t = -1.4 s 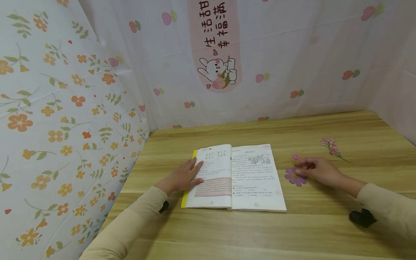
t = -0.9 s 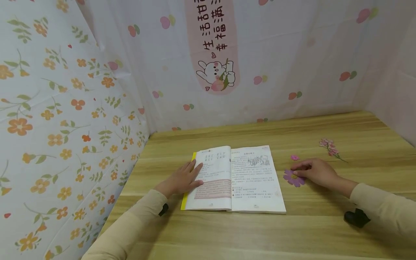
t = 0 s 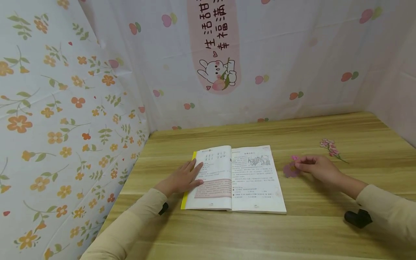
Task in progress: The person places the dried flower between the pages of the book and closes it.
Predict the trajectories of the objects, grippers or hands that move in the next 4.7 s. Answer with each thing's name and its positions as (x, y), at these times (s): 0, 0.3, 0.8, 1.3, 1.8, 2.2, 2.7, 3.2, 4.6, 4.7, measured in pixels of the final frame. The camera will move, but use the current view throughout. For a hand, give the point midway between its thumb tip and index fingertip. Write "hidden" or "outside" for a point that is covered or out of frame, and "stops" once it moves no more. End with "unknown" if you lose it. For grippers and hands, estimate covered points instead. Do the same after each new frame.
large purple dried flower: (292, 170) (286, 161) (262, 160) (247, 168) (242, 171) stops
right hand: (297, 165) (292, 157) (267, 156) (250, 163) (245, 167) (242, 168) (243, 165) (256, 156) (263, 154) (264, 154)

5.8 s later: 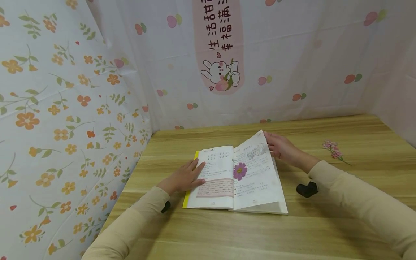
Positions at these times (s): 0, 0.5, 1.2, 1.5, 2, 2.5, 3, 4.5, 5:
right hand: (264, 134) (249, 148) (227, 184) (225, 188) (224, 190) (223, 191) unknown

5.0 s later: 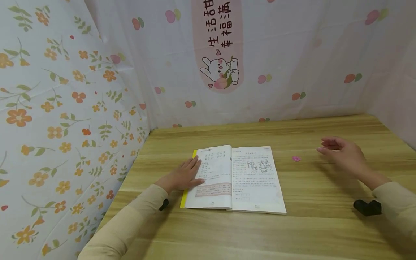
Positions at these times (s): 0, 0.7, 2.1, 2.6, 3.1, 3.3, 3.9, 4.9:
pink dried flower sprig with stem: (334, 150) (332, 149) (338, 146) (322, 145) (305, 144) (294, 146) (262, 155) (241, 167)
right hand: (324, 144) (346, 149) (341, 152) unknown

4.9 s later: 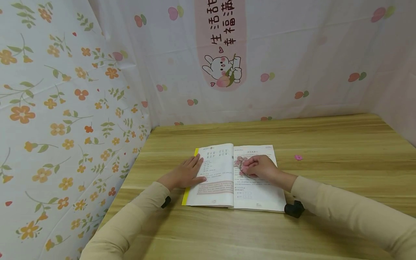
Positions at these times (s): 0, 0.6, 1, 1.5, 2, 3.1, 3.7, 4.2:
right hand: (246, 169) (246, 170) (254, 162) (265, 153) (268, 151) (265, 143) (264, 136) (264, 131)

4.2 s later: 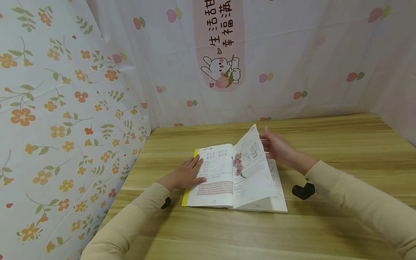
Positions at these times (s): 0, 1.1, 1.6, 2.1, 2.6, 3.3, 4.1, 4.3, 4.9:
right hand: (262, 132) (225, 178) (222, 188) (221, 190) (220, 192) (220, 191) (260, 162) (277, 156) (301, 151)

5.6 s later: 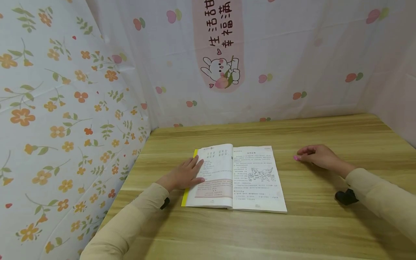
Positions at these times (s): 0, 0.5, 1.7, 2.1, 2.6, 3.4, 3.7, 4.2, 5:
small pink dried flower: (297, 157) (297, 158) (285, 155) (267, 156) (251, 164) (246, 170) stops
right hand: (300, 156) (300, 157) (286, 156) (270, 158) (254, 165) (248, 170) (249, 170) (257, 165) (273, 172)

